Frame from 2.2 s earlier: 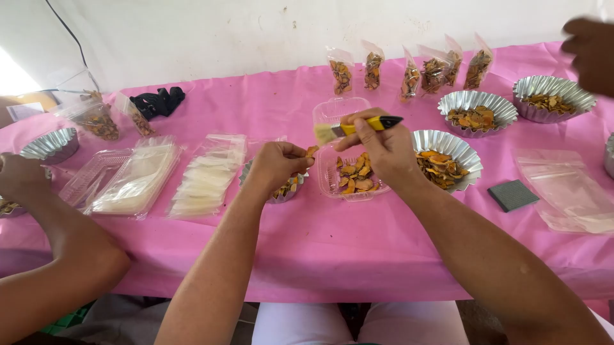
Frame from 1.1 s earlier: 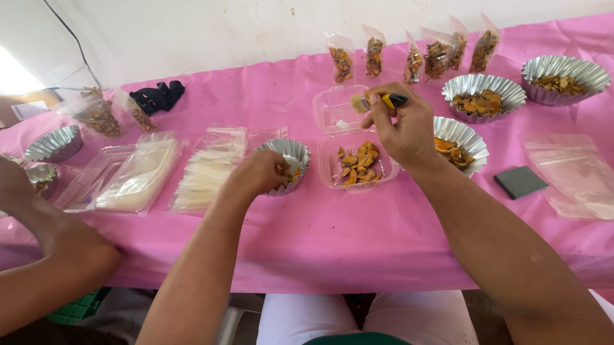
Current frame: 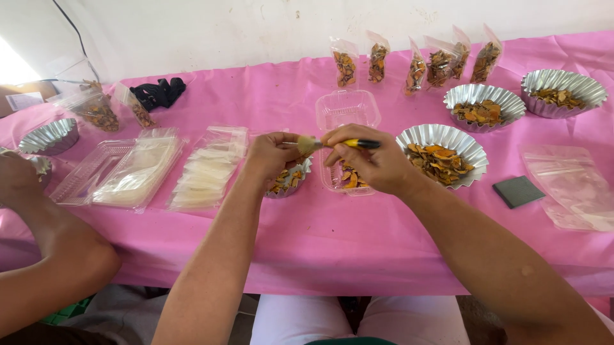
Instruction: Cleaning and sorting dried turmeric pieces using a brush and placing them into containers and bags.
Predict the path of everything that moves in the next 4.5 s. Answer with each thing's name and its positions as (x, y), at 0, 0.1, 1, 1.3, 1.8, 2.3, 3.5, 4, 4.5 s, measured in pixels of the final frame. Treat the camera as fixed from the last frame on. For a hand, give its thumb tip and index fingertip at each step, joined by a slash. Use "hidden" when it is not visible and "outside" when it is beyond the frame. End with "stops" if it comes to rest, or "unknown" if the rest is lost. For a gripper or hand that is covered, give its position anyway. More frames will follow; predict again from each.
yellow-handled brush: (338, 143) (342, 134) (361, 126) (382, 94) (358, 128) (352, 117) (383, 104) (403, 96) (390, 108)
dried turmeric piece: (302, 153) (306, 152) (313, 133) (330, 134) (337, 137) (334, 133) (323, 131) hidden hidden
left hand: (303, 151)/(301, 140) (305, 147)/(301, 138) (313, 131)/(304, 122) (330, 134)/(322, 121) (334, 137)/(327, 122) (331, 137)/(328, 125) (323, 134)/(314, 120) (318, 148)/(337, 134) (280, 181)/(285, 173)
right hand: (336, 146)/(328, 146) (341, 136)/(334, 135) (369, 109)/(358, 118) (380, 97)/(374, 92) (345, 137)/(340, 132) (343, 139)/(338, 140) (395, 95)/(380, 98) (413, 88)/(399, 90) (392, 98)/(380, 101)

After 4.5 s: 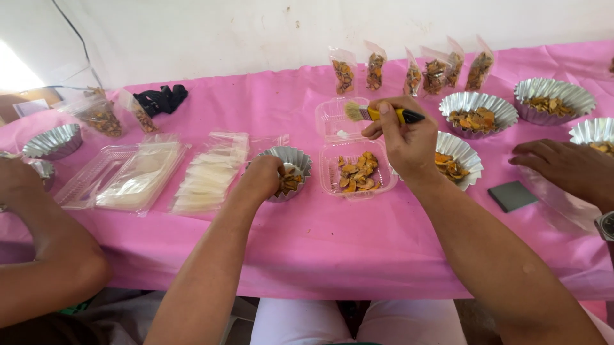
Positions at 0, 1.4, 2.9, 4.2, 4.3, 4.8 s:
yellow-handled brush: (382, 114) (356, 127) (387, 112) (343, 139) (350, 146) (360, 130)
dried turmeric piece: hidden hidden hidden (299, 152) (299, 145) (311, 156)
left hand: (278, 185)/(282, 177) (307, 149)/(308, 146) (286, 169)/(295, 163) (300, 148)/(301, 147) (299, 145)/(300, 145) (307, 151)/(308, 147)
right hand: (384, 104)/(373, 107) (361, 117)/(350, 122) (391, 97)/(382, 107) (349, 128)/(337, 134) (351, 128)/(343, 140) (367, 111)/(359, 122)

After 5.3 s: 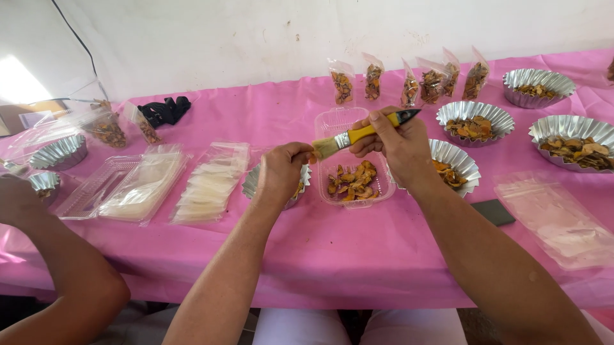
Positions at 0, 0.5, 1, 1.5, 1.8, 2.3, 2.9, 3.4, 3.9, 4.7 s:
yellow-handled brush: (365, 132) (382, 126) (379, 128) (376, 132) (373, 133) (348, 149) (353, 142) (353, 142) (355, 139) (361, 135)
dried turmeric piece: (314, 155) (339, 162) hidden hidden hidden hidden hidden hidden hidden hidden
dried turmeric piece: hidden hidden hidden hidden (277, 173) (299, 158) (310, 155) (308, 153) (305, 155) hidden
left hand: (310, 155)/(314, 151) (327, 165)/(341, 156) (325, 163)/(324, 159) (289, 192)/(286, 184) (276, 178)/(277, 173) (296, 165)/(296, 160) (307, 162)/(306, 155) (305, 158)/(304, 151) (306, 158)/(304, 149) (285, 167)/(296, 160)
right hand: (373, 112)/(364, 123) (386, 107)/(376, 120) (382, 113)/(373, 122) (375, 118)/(370, 128) (373, 119)/(368, 130) (354, 135)/(345, 142) (356, 126)/(351, 133) (354, 128)/(345, 136) (359, 125)/(348, 131) (363, 129)/(358, 131)

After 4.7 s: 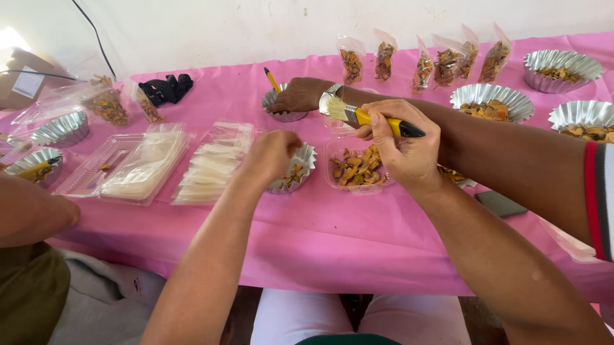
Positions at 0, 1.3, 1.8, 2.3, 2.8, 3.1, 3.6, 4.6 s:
yellow-handled brush: (371, 119) (373, 123) (390, 112) (386, 114) (375, 123) (347, 132) (353, 142) (363, 117)
dried turmeric piece: hidden hidden hidden (294, 171) (290, 151) (301, 147) (302, 136) (310, 137)
left hand: (289, 151)/(301, 144) (316, 145)/(314, 139) (313, 153)/(319, 150) (295, 176)/(299, 172) (285, 156)/(288, 150) (305, 151)/(304, 147) (304, 141)/(301, 138) (308, 140)/(308, 133)
right hand: (373, 112)/(368, 114) (376, 104)/(369, 119) (395, 95)/(384, 107) (391, 98)/(382, 109) (378, 106)/(367, 116) (350, 125)/(342, 126) (356, 126)/(349, 137) (367, 109)/(358, 114)

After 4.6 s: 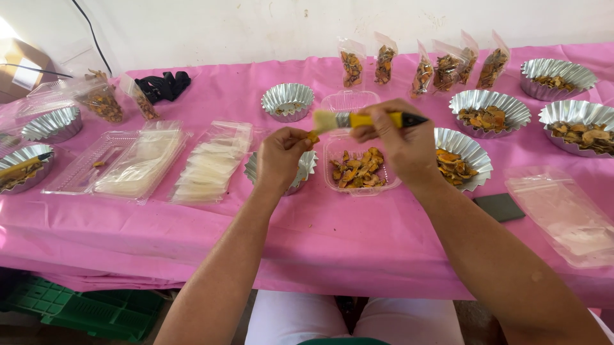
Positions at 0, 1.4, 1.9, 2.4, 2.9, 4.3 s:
yellow-handled brush: (368, 120) (406, 107) (401, 109) (398, 111) (364, 129) (402, 99)
dried turmeric piece: (313, 138) (350, 182) stops
dried turmeric piece: hidden hidden hidden hidden (299, 157) (345, 154)
left hand: (310, 141)/(310, 134) (295, 157)/(310, 151) (284, 179)/(291, 177) (280, 175)/(286, 173) (299, 151)/(297, 146) (348, 153)/(357, 152)
right hand: (373, 111)/(363, 117) (414, 88)/(403, 102) (407, 89)/(397, 104) (404, 92)/(394, 106) (366, 113)/(357, 123) (415, 84)/(405, 93)

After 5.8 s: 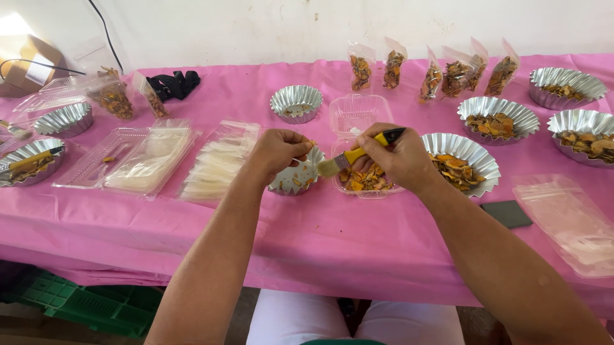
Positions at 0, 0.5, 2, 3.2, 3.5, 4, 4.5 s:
yellow-handled brush: (361, 152) (407, 111) (398, 120) (396, 124) (395, 123) stops
fluted metal tin: (292, 169) (292, 169) (294, 181) (293, 182) (292, 183) (287, 185) (287, 185)
dried turmeric piece: (310, 145) (337, 151) hidden hidden hidden hidden hidden
dried turmeric piece: hidden hidden hidden hidden (309, 199) (307, 184) (334, 137)
left hand: (309, 147)/(308, 145) (333, 153)/(334, 150) (317, 201)/(310, 194) (302, 202)/(312, 189) (307, 206)/(315, 203) (305, 182)/(308, 182) (334, 131)/(335, 133)
right hand: (360, 140)/(356, 149) (417, 92)/(405, 101) (402, 105)/(392, 113) (398, 110)/(390, 120) (397, 109)/(389, 118) (396, 107)/(390, 116) (403, 98)/(390, 113)

